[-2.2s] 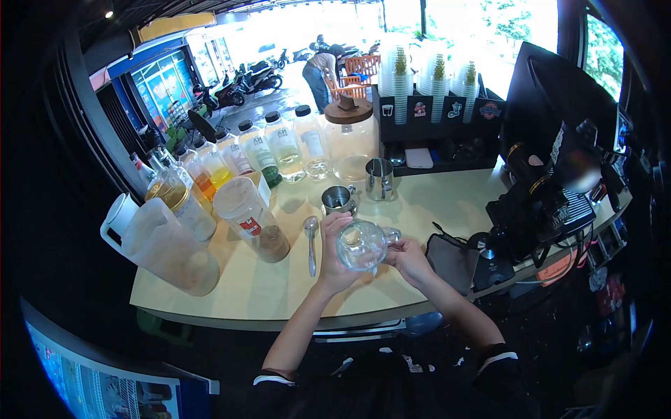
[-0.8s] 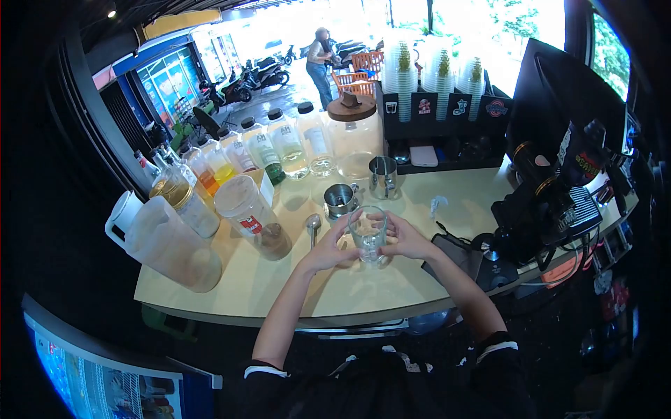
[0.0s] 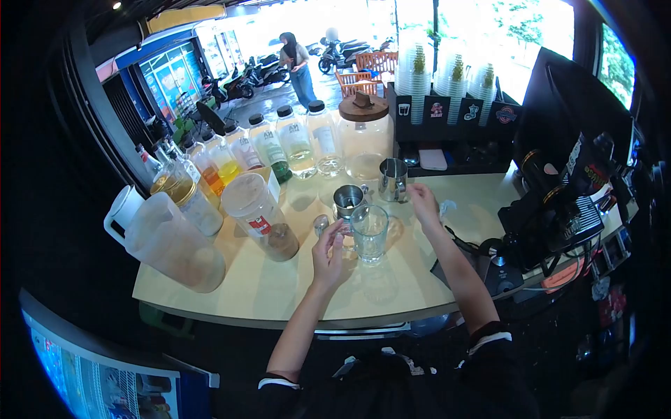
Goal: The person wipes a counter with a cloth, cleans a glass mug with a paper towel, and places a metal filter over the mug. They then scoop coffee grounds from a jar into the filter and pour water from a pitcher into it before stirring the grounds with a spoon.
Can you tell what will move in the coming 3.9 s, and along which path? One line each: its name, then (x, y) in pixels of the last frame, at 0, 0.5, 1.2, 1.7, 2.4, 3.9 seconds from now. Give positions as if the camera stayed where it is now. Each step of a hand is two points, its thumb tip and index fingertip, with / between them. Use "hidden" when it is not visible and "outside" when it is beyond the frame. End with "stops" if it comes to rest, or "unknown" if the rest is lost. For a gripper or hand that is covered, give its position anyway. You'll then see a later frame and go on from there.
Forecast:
clear glass mug: (369, 234) (369, 234) (369, 234) (369, 234) (366, 234) (362, 246)
small steel pitcher: (393, 180) (399, 189) (412, 215) (404, 221) stops
metal coffee filter: (349, 201) (349, 201) (349, 201) (349, 201) (350, 201) (361, 208)
left hand: (340, 233)/(343, 219) (335, 233)/(336, 224) (338, 235)/(340, 227) (339, 236)/(339, 227) (337, 239)/(335, 229) (331, 236)/(330, 229)
right hand: (406, 182)/(406, 181) (411, 198)/(407, 203) (436, 215)/(436, 225) (427, 225)/(425, 233) (365, 188)/(357, 180) (391, 198)/(389, 190)

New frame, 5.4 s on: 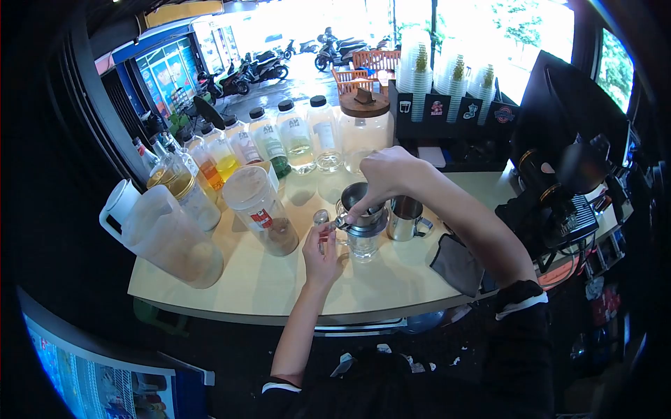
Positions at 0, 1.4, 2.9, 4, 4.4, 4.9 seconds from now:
clear coffee jar with red label: (262, 214) (262, 214) (233, 246) (252, 265) (248, 261) (248, 262)
round translucent jar lid: (246, 186) (246, 186) (232, 223) (288, 222) (302, 221) (302, 221)
left hand: (332, 230)/(332, 224) (334, 231)/(330, 217) (256, 264)/(216, 239) (271, 269)/(224, 247) stops
right hand: (372, 225)/(376, 182) (395, 208)/(408, 177) (206, 269)/(217, 211) (239, 257)/(243, 252) (252, 276)/(248, 269) (250, 276)/(245, 270)

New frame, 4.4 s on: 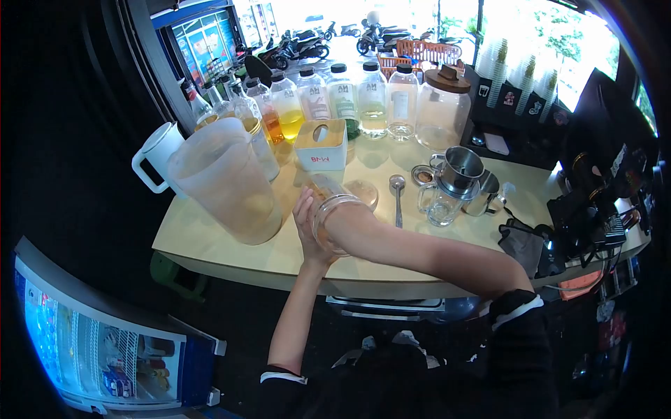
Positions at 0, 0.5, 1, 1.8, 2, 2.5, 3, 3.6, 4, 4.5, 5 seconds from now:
clear coffee jar with red label: (330, 212) (330, 212) (329, 213) (362, 198) (364, 200) (369, 205) (373, 203) (352, 179) (353, 163) stops
white plastic spoon: hidden hidden hidden (388, 207) (390, 213) (397, 213) (398, 207) (450, 147) (495, 150) stops
left hand: (358, 228)/(310, 195) (357, 228)/(311, 196) (356, 228)/(311, 196) (365, 227)/(332, 178) (368, 229)/(334, 180) (375, 233)/(338, 182) (380, 232)/(342, 183) (373, 196)/(333, 164) (376, 185)/(337, 158) stops
right hand: (334, 229)/(329, 221) (332, 229)/(327, 221) (341, 235)/(336, 228) (411, 202)/(397, 199) (412, 209)/(399, 204) (419, 209)/(403, 204) (427, 205)/(412, 202) (488, 152)/(474, 147) (522, 157)/(512, 152) stops

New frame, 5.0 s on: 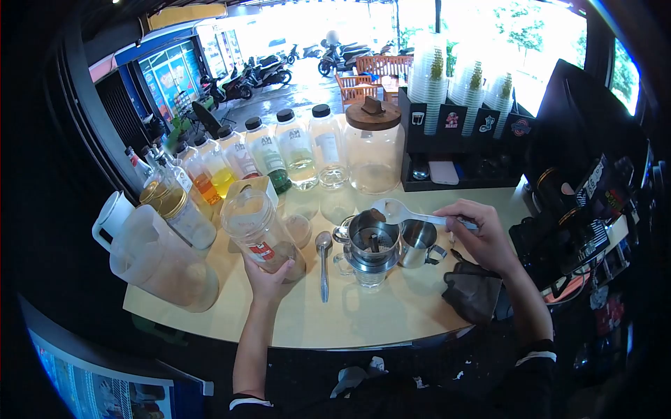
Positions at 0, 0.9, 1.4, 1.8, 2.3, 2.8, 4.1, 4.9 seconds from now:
small steel pitcher: (417, 243) (417, 243) (417, 243) (417, 243) (417, 243) (417, 243) (430, 200) (408, 205)
white plastic spoon: (415, 216) (409, 232) (407, 235) (379, 219) (249, 218) hidden hidden hidden
left hand: (293, 259)/(255, 232) (292, 259)/(255, 232) (292, 257)/(256, 231) (291, 261)/(251, 235) (284, 264)/(239, 234) (320, 279)/(288, 257) (370, 269)/(348, 229) (373, 271)/(353, 228)
right hand: (448, 219)/(437, 213) (449, 235)/(436, 228) (449, 241)/(435, 233) (424, 221)/(409, 214) (255, 203)/(255, 200) (387, 183)/(401, 175) (451, 170)/(453, 180) (412, 185)/(429, 180)

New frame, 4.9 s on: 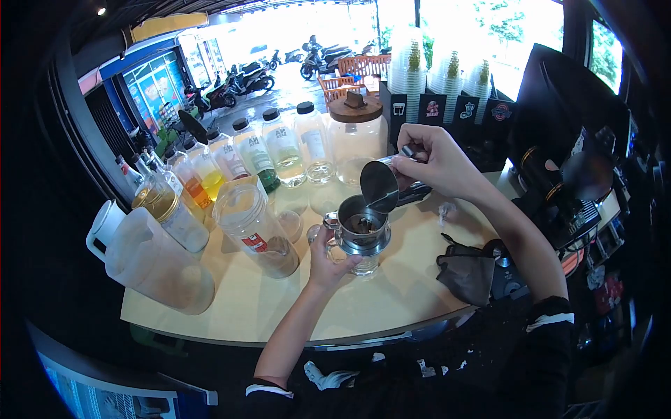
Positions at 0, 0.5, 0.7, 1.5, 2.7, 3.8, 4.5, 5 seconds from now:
small steel pitcher: (393, 183) (387, 186) (387, 183) (387, 177) (414, 187) (403, 214) stops
long metal spoon: (313, 237) (313, 237) (313, 237) (313, 237) (319, 262) (344, 246) (383, 208) (372, 201)
left hand: (365, 254)/(342, 216) (365, 256)/(343, 217) (364, 254)/(341, 217) (365, 254)/(341, 216) (315, 236)/(317, 227) (338, 230)/(336, 239) (369, 242)/(338, 195) (373, 244)/(349, 205)
right hand: (395, 164)/(411, 159) (387, 162)/(405, 157) (387, 159)/(404, 155) (389, 155)/(407, 147) (422, 154)/(431, 159) (408, 242)/(397, 212) (398, 222)/(395, 211) (395, 233)/(393, 218)

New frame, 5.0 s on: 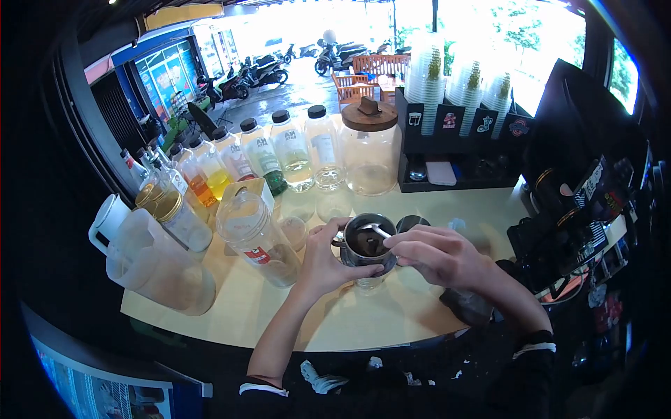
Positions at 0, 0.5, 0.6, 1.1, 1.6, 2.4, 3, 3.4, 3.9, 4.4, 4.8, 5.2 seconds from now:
right hand: (403, 261)/(402, 248) (398, 262)/(398, 243) (399, 275)/(399, 259) (395, 269)/(398, 252) (393, 271)/(401, 256) (391, 274)/(399, 260) (388, 276)/(399, 264) (396, 265)/(400, 251) (396, 265)/(402, 252) (396, 270)/(404, 256) (392, 271)/(400, 257) (396, 267)/(405, 253)

